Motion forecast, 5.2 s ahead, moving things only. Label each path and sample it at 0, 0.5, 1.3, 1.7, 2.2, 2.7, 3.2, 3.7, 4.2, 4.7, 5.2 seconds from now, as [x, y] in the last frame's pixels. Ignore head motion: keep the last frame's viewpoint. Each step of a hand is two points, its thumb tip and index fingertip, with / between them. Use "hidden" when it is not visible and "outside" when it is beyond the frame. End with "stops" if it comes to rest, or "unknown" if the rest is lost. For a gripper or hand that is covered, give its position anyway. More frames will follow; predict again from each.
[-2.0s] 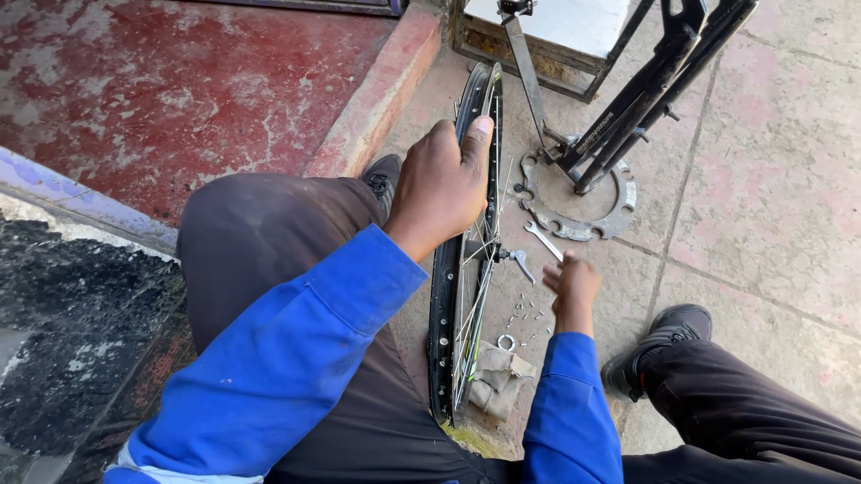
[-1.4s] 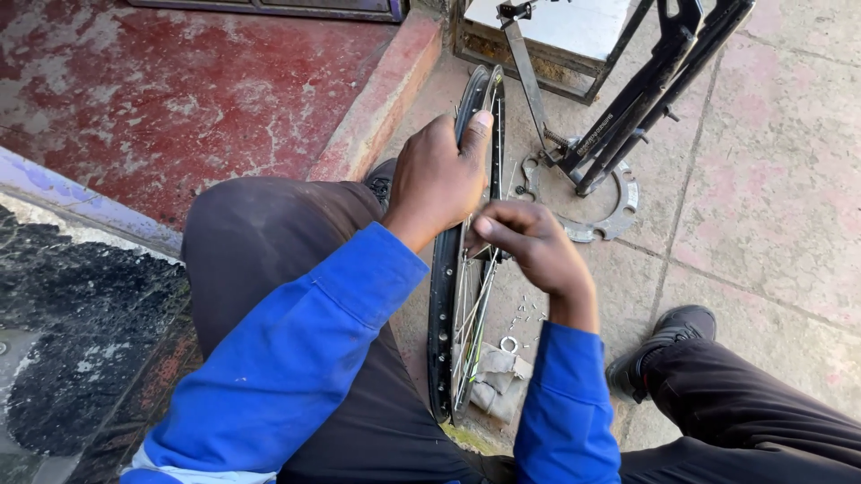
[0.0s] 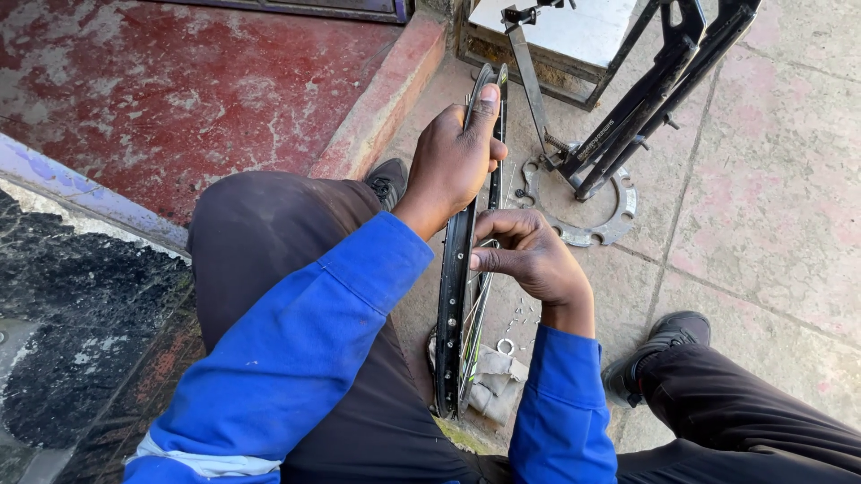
black-rimmed spoked bicycle wheel: [468, 246] [482, 241] [510, 277] [515, 274] [518, 263] [521, 262] [520, 265] [520, 270] [523, 276] stops
left hand: [488, 93]/[494, 139] [481, 90]/[503, 145] [527, 180]/[531, 177] [531, 177]/[535, 181] [541, 192]/[550, 196] [541, 189]/[538, 190] [551, 203]/[547, 205] [562, 229]/[548, 226] [557, 253]/[554, 243] [560, 264]/[564, 254] [571, 268]/[566, 265]
right hand: [468, 263]/[467, 248] [486, 232]/[477, 231] [550, 211]/[545, 212] [548, 216]/[551, 215] [555, 245]/[562, 239] [554, 239]/[557, 233] [555, 243]/[562, 238] [568, 200]/[577, 191] [590, 239]/[576, 235] [590, 262]/[591, 258] [589, 268]/[585, 259]

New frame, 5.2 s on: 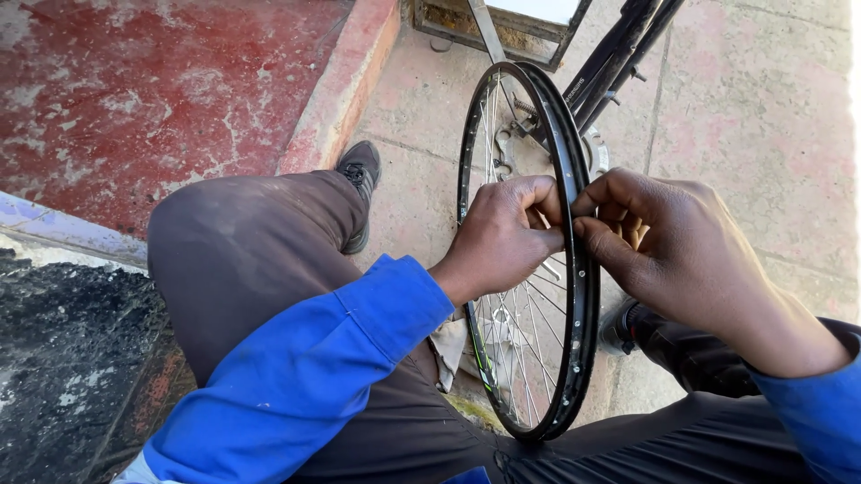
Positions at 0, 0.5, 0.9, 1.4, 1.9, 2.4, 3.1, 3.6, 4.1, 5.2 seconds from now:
black-rimmed spoked bicycle wheel: [526, 253] [530, 253] [528, 251] [540, 253] [536, 258] [535, 243] [529, 215] [519, 216] [518, 226] [524, 174]
left hand: [566, 235]/[562, 233] [564, 240]/[563, 230] [573, 246]/[562, 223] [529, 211]/[557, 215] [509, 133]/[515, 122] [517, 138]/[522, 147] [510, 103]/[536, 108] [486, 78]/[492, 80] [500, 85]/[502, 87] [552, 113]/[570, 135]
right hand: [588, 234]/[583, 226] [597, 245]/[594, 232] [590, 230]/[597, 215] [565, 199]/[572, 210] [568, 235]/[578, 248] [559, 226]/[569, 240] [538, 276]/[550, 287] [517, 300]/[528, 307] [512, 309]/[518, 310] [626, 153]/[627, 159]

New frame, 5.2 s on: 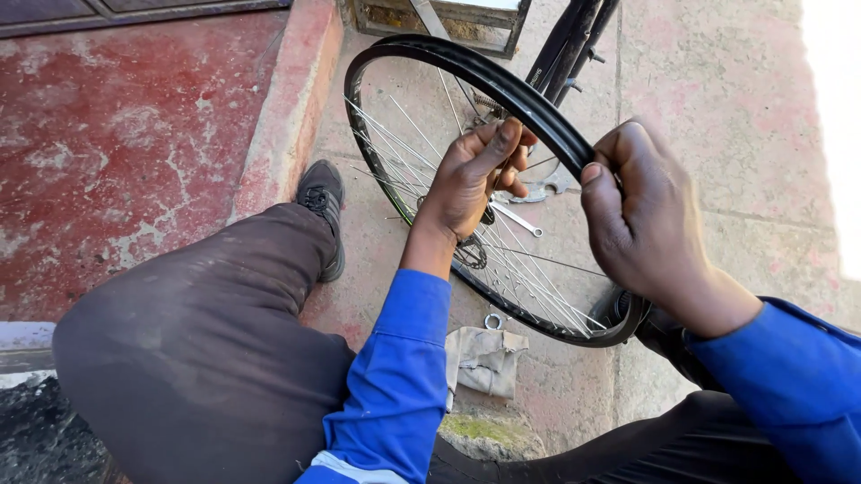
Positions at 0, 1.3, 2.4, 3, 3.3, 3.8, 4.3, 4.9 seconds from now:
left hand: [509, 129]/[530, 147] [491, 142]/[496, 137] [498, 149]/[502, 134] [497, 148]/[500, 141] [491, 149]/[499, 139] [493, 141]/[504, 134] [509, 146]/[490, 145] [500, 142]/[508, 141]
right hand: [595, 169]/[597, 175] [555, 194]/[568, 205] stops

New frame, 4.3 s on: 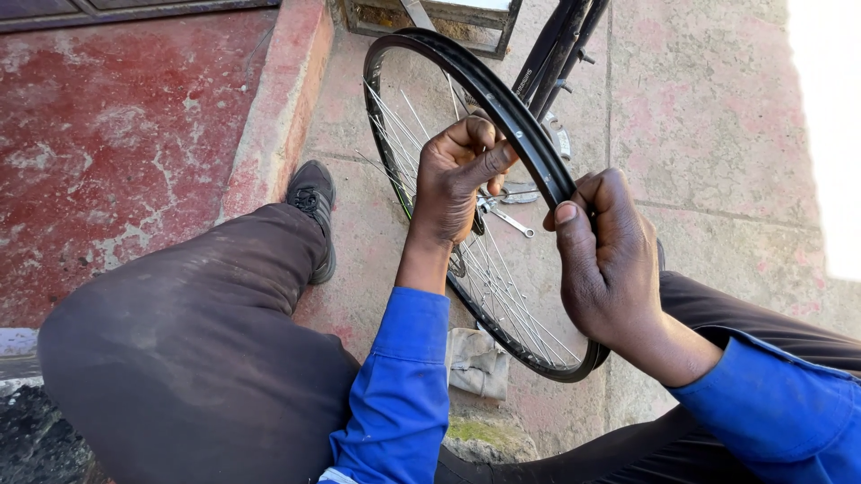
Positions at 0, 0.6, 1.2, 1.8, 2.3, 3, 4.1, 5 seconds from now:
black-rimmed spoked bicycle wheel: [482, 208] [483, 208] [491, 211] [492, 213] [480, 212] [460, 210] [505, 193] [476, 277]
left hand: [510, 151]/[491, 149] [501, 146]/[509, 146] [523, 156]/[536, 153] [522, 159]/[530, 157] [497, 130]/[497, 150] [439, 88]/[468, 91] [546, 135]/[523, 185] [465, 126]/[466, 173]
right hand: [558, 205]/[567, 216] [561, 205]/[573, 217] [597, 147]/[594, 138] [560, 168]/[545, 148] [585, 166]/[592, 168] [497, 250]/[503, 246] [538, 159]/[542, 169] [526, 231]/[517, 219]

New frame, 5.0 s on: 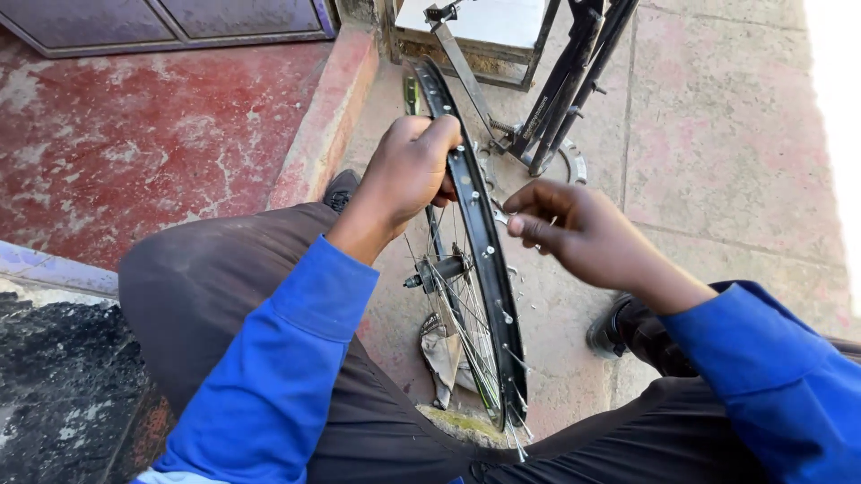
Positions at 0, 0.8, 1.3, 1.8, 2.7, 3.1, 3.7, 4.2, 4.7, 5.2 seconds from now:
black-rimmed spoked bicycle wheel: [464, 258] [461, 247] [444, 260] [450, 266] [460, 256] [461, 255] [464, 260] [466, 261] [452, 257] [452, 261]
left hand: [458, 136]/[460, 173] [471, 139]/[464, 181] [501, 191]/[422, 99] [467, 202]/[426, 102] [475, 215]/[461, 106] [479, 212]/[465, 106] [482, 215]/[472, 103] [486, 214]/[471, 104] [476, 206]/[465, 168] [466, 208]/[454, 186]
right hand: [511, 226]/[508, 218] [439, 241]/[456, 200] [404, 236]/[406, 198] [424, 236]/[417, 194] [502, 168]/[504, 168] [482, 172]/[481, 172] [489, 198]/[488, 195] [488, 198]/[489, 190] [480, 193]/[489, 196] [482, 216]/[487, 225]

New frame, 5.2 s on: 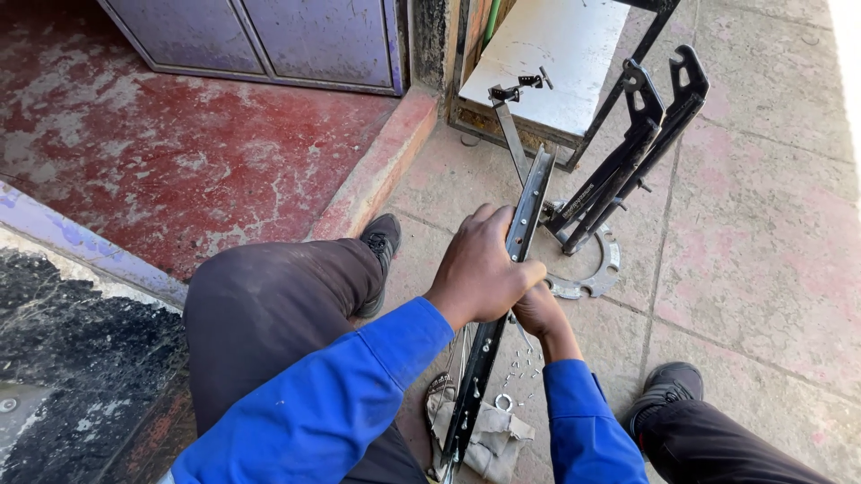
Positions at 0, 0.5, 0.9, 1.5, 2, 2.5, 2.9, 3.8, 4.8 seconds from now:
black-rimmed spoked bicycle wheel: [492, 316] [499, 316] [507, 311] [512, 312] [518, 311] [503, 326] [498, 323] [508, 322] [506, 317]
left hand: [525, 269]/[515, 247] [517, 195]/[526, 239] [533, 225]/[530, 262] [543, 239]/[521, 250] [516, 269]/[544, 277] [509, 256]/[534, 268] [501, 245]/[526, 257] [472, 218]/[495, 218] [546, 217]/[507, 162]
right hand: [522, 278]/[525, 288] [528, 283]/[528, 300] [517, 237]/[515, 265] [530, 239]/[521, 278] [540, 238]/[519, 254] [524, 268]/[514, 261] [508, 291]/[522, 255] [497, 259]/[486, 256] [500, 259]/[489, 271]

